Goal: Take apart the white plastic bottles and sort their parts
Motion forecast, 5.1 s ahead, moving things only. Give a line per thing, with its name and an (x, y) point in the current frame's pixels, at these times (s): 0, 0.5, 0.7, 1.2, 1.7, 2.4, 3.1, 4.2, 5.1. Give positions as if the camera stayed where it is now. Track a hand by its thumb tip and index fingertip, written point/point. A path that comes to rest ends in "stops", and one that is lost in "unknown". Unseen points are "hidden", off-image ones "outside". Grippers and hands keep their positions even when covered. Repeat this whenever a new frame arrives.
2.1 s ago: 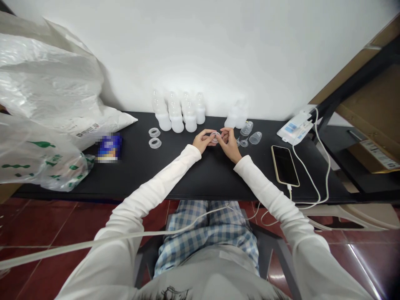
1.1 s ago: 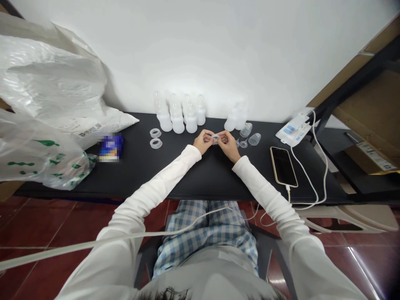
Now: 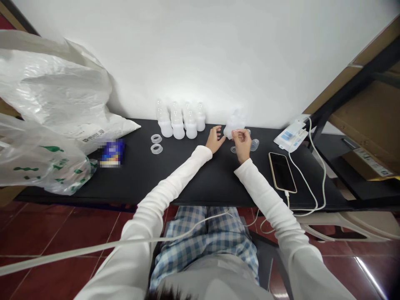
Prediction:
white plastic bottle: (229, 127) (224, 132) (214, 139) (204, 144) (203, 143) (201, 146) (207, 143) stops
translucent screw ring: (236, 135) (243, 132) (228, 133) (218, 142) (217, 141) (214, 145) (222, 143) stops
clear silicone nipple: (239, 135) (247, 133) (233, 132) (223, 142) (222, 140) (219, 145) hidden (225, 141) (225, 143)
clear dome cap: (246, 133) (246, 133) (246, 133) (246, 133) (246, 133) (246, 133) (246, 133) (245, 132) (226, 143)
left hand: (225, 137)/(221, 128) (227, 140)/(222, 130) (213, 146)/(211, 137) (201, 132)/(201, 141) (198, 129)/(204, 143) (197, 135)/(203, 146) (208, 138)/(206, 138) (206, 142)/(202, 137) (198, 132)/(199, 141)
right hand: (233, 131)/(236, 133) (241, 130)/(241, 128) (233, 133)/(233, 130) (220, 145)/(222, 140) (220, 142)/(219, 137) (221, 147)/(215, 149) (226, 138)/(224, 137) (242, 131)/(243, 128) (221, 145)/(223, 139)

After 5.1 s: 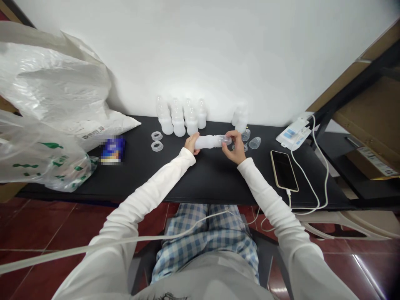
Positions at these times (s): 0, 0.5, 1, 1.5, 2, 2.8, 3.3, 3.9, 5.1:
white plastic bottle: (208, 142) (207, 145) (212, 146) (212, 147) (213, 141) (205, 122) stops
translucent screw ring: (221, 141) (219, 145) (225, 146) (224, 147) (226, 141) (204, 114) stops
translucent screw ring: (157, 147) (157, 147) (157, 147) (157, 147) (157, 147) (157, 147) (156, 146) (215, 137) (217, 142)
clear silicone nipple: (227, 141) hidden hidden hidden hidden hidden (203, 109) stops
clear silicone nipple: (236, 147) (236, 147) (236, 147) (236, 147) (236, 147) (236, 147) (236, 147) (226, 136) (219, 141)
clear dome cap: (227, 141) (225, 146) (230, 147) (229, 147) (231, 141) (203, 106) stops
left hand: (200, 130)/(200, 139) (205, 130)/(206, 142) (216, 147)/(208, 140) (214, 145)/(209, 140) (213, 147)/(211, 138) (209, 131)/(205, 131) (169, 148)/(162, 140) (212, 129)/(214, 134) (220, 139)/(217, 139)
right hand: (223, 143)/(225, 136) (220, 141)/(221, 144) (229, 135)/(228, 145) (229, 135)/(228, 144) (237, 127)/(230, 134) (235, 149)/(232, 145) (233, 146)/(232, 144) (228, 133)/(227, 134) (217, 141)/(221, 141)

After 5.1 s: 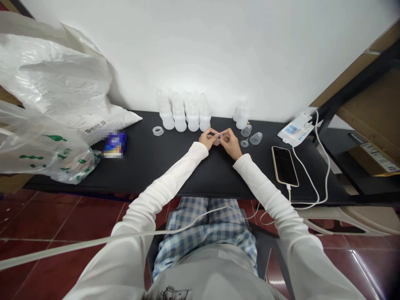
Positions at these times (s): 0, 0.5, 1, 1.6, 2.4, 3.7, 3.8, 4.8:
white plastic bottle: (242, 118) (242, 118) (242, 118) (242, 118) (242, 118) (245, 115) (242, 117) (209, 138)
translucent screw ring: (218, 137) (220, 135) (219, 135) (219, 135) (220, 136) (260, 122) (256, 121) (219, 137)
clear silicone nipple: (220, 136) (220, 136) (219, 135) (220, 135) (221, 135) (264, 124) (260, 123) (224, 136)
left hand: (221, 135)/(218, 135) (221, 137)/(216, 134) (219, 139)/(215, 135) (220, 136)/(216, 134) (220, 139)/(216, 135) (250, 117)/(242, 114) (247, 121)/(239, 115) (216, 144)/(213, 132)
right hand: (218, 137)/(222, 136) (220, 134)/(221, 133) (217, 136)/(221, 136) (221, 133)/(222, 134) (217, 137)/(222, 134) (269, 120)/(267, 121) (264, 119)/(262, 121) (221, 138)/(221, 136)

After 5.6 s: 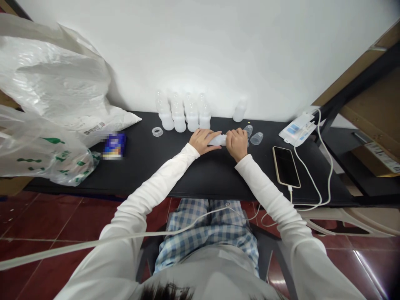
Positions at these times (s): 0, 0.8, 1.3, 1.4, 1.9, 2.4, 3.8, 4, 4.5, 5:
white plastic bottle: (214, 140) (213, 141) (208, 134) (207, 133) (209, 139) (213, 141) (169, 126) stops
translucent screw ring: (224, 140) (223, 141) (217, 133) (216, 132) (220, 136) (223, 140) (166, 118) stops
translucent screw ring: (157, 132) (157, 132) (157, 132) (157, 132) (157, 132) (157, 132) hidden (158, 131) (181, 154) (221, 131)
clear silicone nipple: hidden hidden (224, 131) (223, 131) (226, 135) hidden (164, 110) stops
clear silicone nipple: (246, 143) (246, 143) (246, 143) (246, 143) (246, 143) (246, 143) (246, 143) (244, 145) (244, 142) (226, 132)
clear dome cap: (248, 130) (248, 130) (246, 129) (245, 126) (228, 135) (227, 140) (163, 108) stops
left hand: (221, 148)/(219, 133) (222, 148)/(219, 134) (216, 140)/(210, 127) (215, 138)/(209, 127) (216, 140)/(214, 136) (220, 145)/(216, 135) (174, 127)/(163, 122) (162, 130)/(157, 121) (184, 156)/(185, 151) (217, 127)/(220, 128)
right hand: (226, 133)/(223, 138) (224, 132)/(221, 140) (241, 126)/(244, 125) (242, 123)/(244, 122) (223, 132)/(225, 130) (227, 128)/(227, 137) (242, 146)/(239, 141) (244, 146)/(241, 141) (239, 143)/(238, 140) (226, 129)/(226, 128)

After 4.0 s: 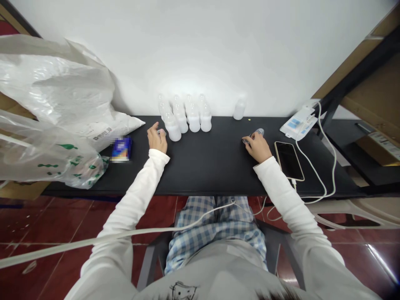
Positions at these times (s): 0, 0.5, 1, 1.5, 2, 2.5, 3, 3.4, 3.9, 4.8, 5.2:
translucent screw ring: (161, 133) (184, 154) (222, 130) (224, 131) (222, 134) (221, 134) (221, 133) (220, 132) (221, 131) (222, 131) (241, 121)
clear silicone nipple: (246, 142) (245, 138) (227, 130) (225, 131) (223, 134) (221, 134) (221, 134) (221, 132) (221, 131) (223, 129) (244, 118)
left hand: (165, 131)/(160, 123) (188, 156)/(188, 151) (218, 126)/(221, 126) (223, 128)/(220, 129) (221, 130)/(219, 131) (219, 131)/(218, 131) (220, 134)/(217, 131) (220, 134)/(216, 133) (221, 132)/(216, 131) (222, 127)/(220, 127) (228, 124)/(228, 116)
right hand: (246, 142)/(242, 138) (240, 140)/(239, 137) (227, 127)/(227, 126) (223, 129)/(228, 125) (221, 130)/(222, 131) (220, 132)/(221, 130) (220, 131)/(220, 129) (219, 132)/(220, 130) (219, 131)/(220, 129) (226, 126)/(225, 126) (245, 117)/(242, 119)

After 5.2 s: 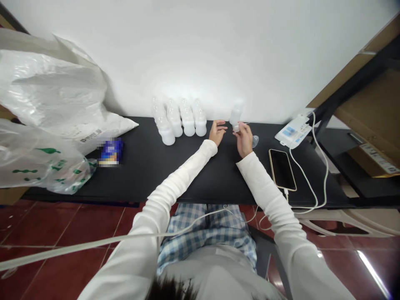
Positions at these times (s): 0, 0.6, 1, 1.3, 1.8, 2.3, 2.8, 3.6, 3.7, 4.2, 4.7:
white plastic bottle: (236, 113) (234, 116) (215, 137) (206, 138) (200, 143) (208, 141) (208, 143) (204, 137) (203, 137) (207, 145) (210, 144)
translucent screw ring: (236, 128) (247, 125) (228, 129) (219, 134) (214, 139) (223, 141) (222, 142) (218, 134) (217, 134) (221, 142) (225, 143)
clear silicone nipple: (239, 126) (252, 126) (233, 129) (225, 133) (219, 139) hidden hidden (224, 132) (223, 133) (226, 142) hidden
clear dome cap: (255, 141) (255, 141) (255, 141) (255, 141) (255, 141) (255, 141) (255, 141) (250, 135) (243, 132) (227, 142) (229, 143)
left hand: (224, 130)/(224, 121) (238, 124)/(233, 118) (215, 143)/(212, 134) (205, 139)/(201, 134) (198, 134)/(206, 141) (210, 145)/(207, 136) (208, 139)/(208, 138) (205, 135)/(202, 133) (203, 133)/(201, 134) (206, 130)/(207, 144) (214, 148)/(209, 138)
right hand: (240, 123)/(238, 125) (252, 121)/(253, 122) (232, 128)/(232, 128) (222, 137)/(223, 131) (217, 143)/(218, 140) (226, 131)/(227, 142) (222, 137)/(220, 138) (248, 128)/(248, 132) (245, 125)/(243, 127) (222, 140)/(222, 139) (230, 130)/(227, 139)

